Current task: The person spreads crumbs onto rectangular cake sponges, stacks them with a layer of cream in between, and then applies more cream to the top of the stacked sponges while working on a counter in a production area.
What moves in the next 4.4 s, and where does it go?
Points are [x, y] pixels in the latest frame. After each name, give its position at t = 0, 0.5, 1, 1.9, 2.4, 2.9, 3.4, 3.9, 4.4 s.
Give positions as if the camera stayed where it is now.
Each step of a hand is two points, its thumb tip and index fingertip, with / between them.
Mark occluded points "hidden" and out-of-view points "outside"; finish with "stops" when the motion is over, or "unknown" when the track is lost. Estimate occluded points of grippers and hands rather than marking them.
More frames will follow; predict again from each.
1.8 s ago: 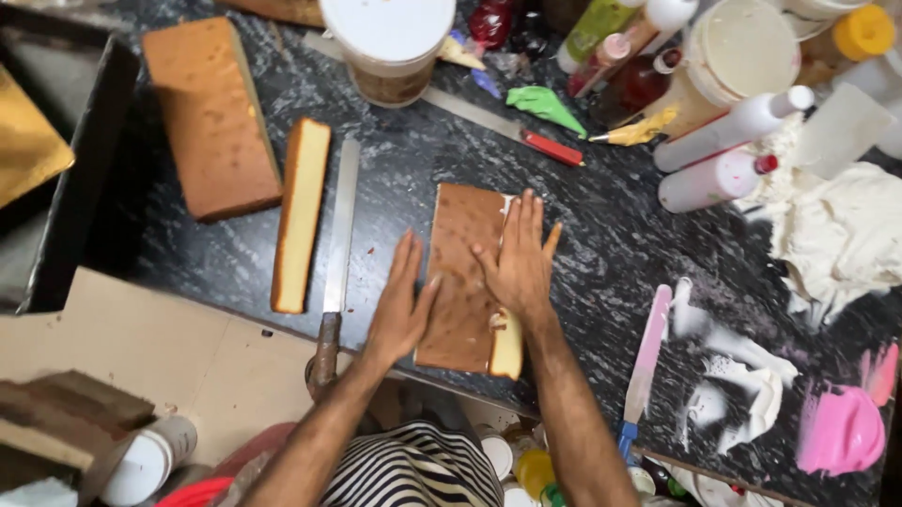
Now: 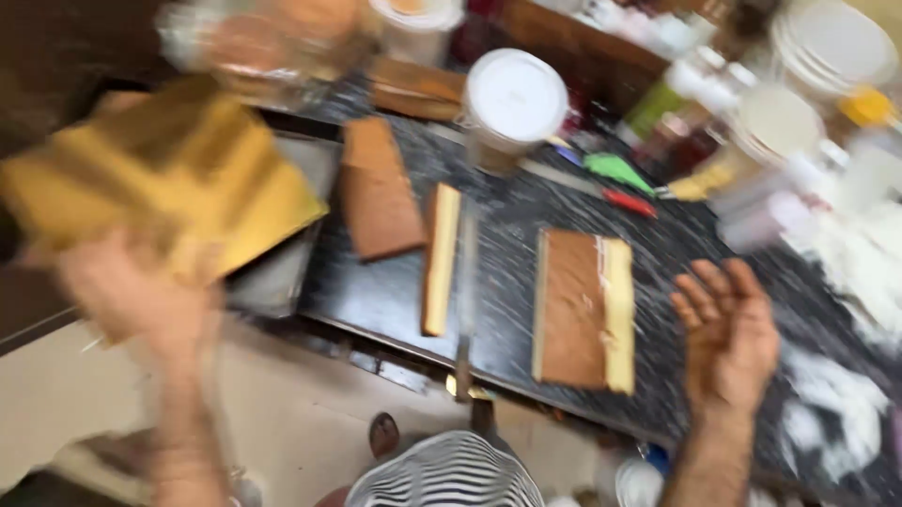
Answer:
gold cake board: [162, 176] [403, 245] [581, 295] [697, 361] [675, 344] [673, 338] [529, 352] [512, 287] [518, 299]
blue-handled palette knife: hidden [731, 389] [861, 451] [675, 405] [638, 323] [658, 397] [729, 390] stops
right hand: [760, 309]/[732, 272] [707, 449]/[735, 450] [836, 502]/[857, 479] [718, 474]/[713, 442] [676, 380]/[676, 351] [713, 463]/[708, 441] [694, 390]/[695, 372] [644, 305]/[615, 323] [636, 303]/[598, 292]

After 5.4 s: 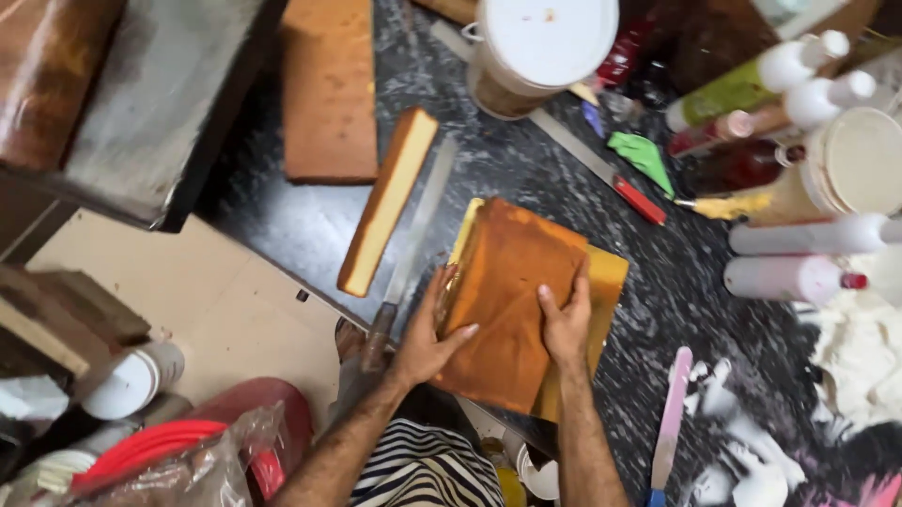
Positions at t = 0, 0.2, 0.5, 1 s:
stacked sponge cake: [507, 306] [493, 302] stops
left hand: [470, 326]/[440, 267] [465, 324]/[437, 265] [457, 312]/[436, 263] [453, 311]/[434, 262]
right hand: [541, 285]/[581, 254] [536, 290]/[579, 259] [517, 278]/[561, 245] [478, 278]/[503, 234]

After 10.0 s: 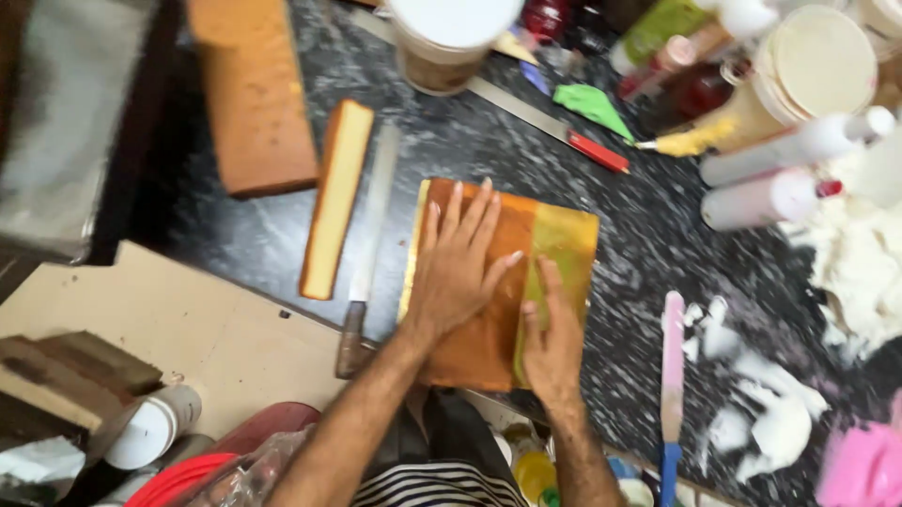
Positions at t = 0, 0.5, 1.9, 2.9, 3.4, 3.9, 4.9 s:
gold cake board: [536, 289] [531, 293] [536, 287] [523, 298] [526, 281] [370, 147] [89, 67]
stacked sponge cake: [472, 284] [461, 282] [472, 285] [461, 289] [448, 275] [304, 171] outside
long wooden-handled knife: [368, 251] [368, 251] [368, 251] [368, 251] [368, 251] [378, 246] [396, 239]
narrow sponge strip: [335, 199] [335, 199] [354, 151] [384, 73] stops
left hand: [510, 262]/[481, 198] [535, 263]/[513, 204] [369, 201]/[334, 182] [414, 307]/[379, 280] [381, 301]/[352, 275] outside [240, 212]/[237, 192]
right hand: [527, 302]/[544, 263] [574, 362]/[595, 339] [553, 333]/[591, 324] [568, 317]/[569, 325] unknown

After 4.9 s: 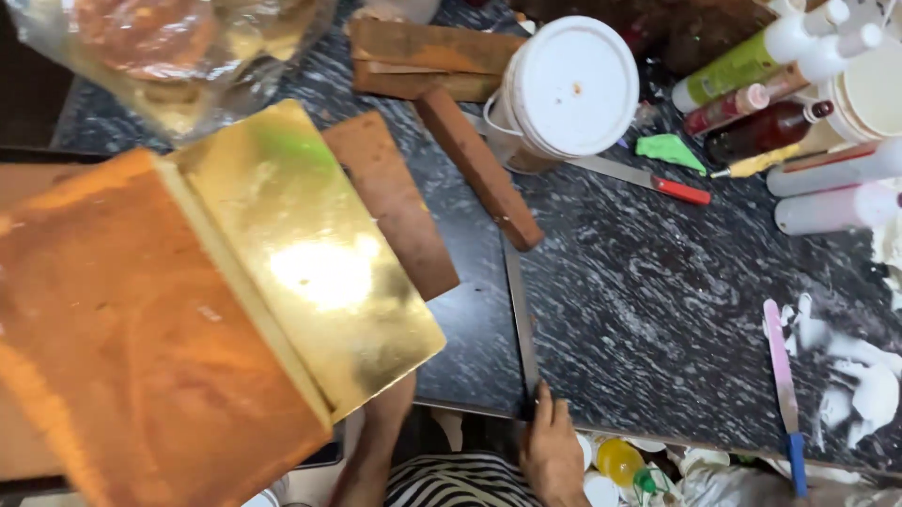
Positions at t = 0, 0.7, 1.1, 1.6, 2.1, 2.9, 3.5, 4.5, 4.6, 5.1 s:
long wooden-handled knife: [521, 321] [644, 350] [660, 402] [663, 443] [729, 418] [712, 429] [696, 445] [634, 389] [627, 399] [575, 431]
brown-topped rectangular sponge slab: [402, 204] [488, 252] [475, 276] [577, 362] [653, 386] [656, 382] [644, 383] [628, 376] stops
left hand: [425, 359]/[414, 339] [497, 265]/[435, 268] [490, 220]/[450, 227] [546, 359]/[494, 310] [688, 380]/[678, 327] [693, 377]/[699, 338] [699, 378]/[706, 339] [603, 350]/[590, 308] [571, 352]/[547, 311] [564, 354]/[542, 316]
right hand: [518, 424]/[545, 381] [659, 417]/[661, 388] [671, 494]/[667, 464] outside/[636, 481] [691, 500]/[685, 464] outside [652, 478]/[637, 491] [592, 460]/[580, 477] [596, 472]/[583, 489] [558, 496]/outside

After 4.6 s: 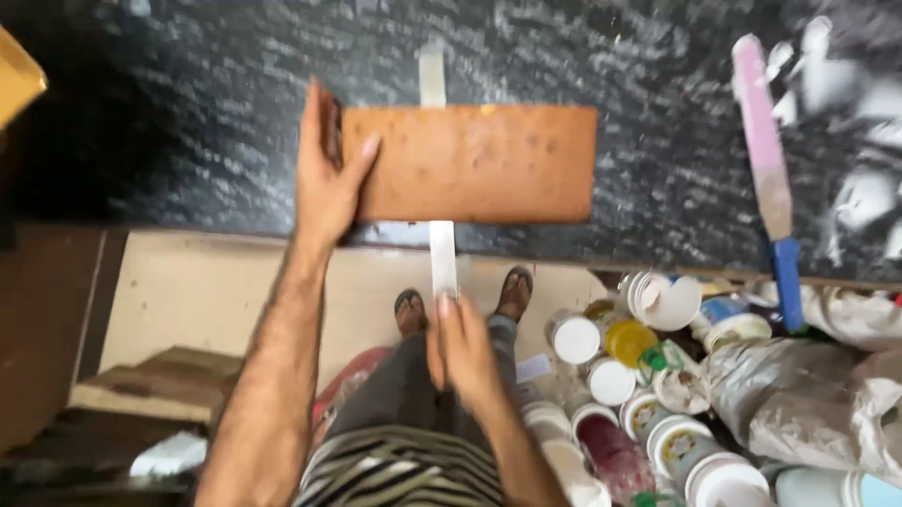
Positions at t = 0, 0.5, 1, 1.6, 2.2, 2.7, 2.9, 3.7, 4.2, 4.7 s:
blue-handled palette knife: [769, 186] [769, 186] [769, 186] [769, 186] [769, 186] [769, 186] [759, 163] [813, 228] [493, 173] [837, 199]
long wooden-handled knife: [438, 183] [397, 242] [449, 339] [678, 134] stops
brown-topped rectangular sponge slab: [465, 163] [469, 164] [469, 165] [470, 188] [445, 111] outside stops
yellow rectangular sponge layer: hidden hidden hidden hidden [474, 207] [463, 176] [469, 181] stops
left hand: [377, 141]/[323, 82] [375, 148]/[330, 96] [432, 166]/[342, 100] [397, 191]/[293, 150] [334, 111]/[330, 94] [459, 114]/[400, 50] [491, 174]/[449, 107] [469, 261]/[388, 179] [396, 325]/[318, 317] [454, 324]/[406, 297]
right hand: [446, 298]/[434, 320] [406, 330]/[396, 345] [504, 431]/[494, 424] [651, 226]/[688, 197] [553, 98]/[548, 83] [556, 154]/[598, 96] [766, 228]/[827, 203] [833, 311]/[858, 288] [590, 227]/[561, 196] [879, 318]/outside

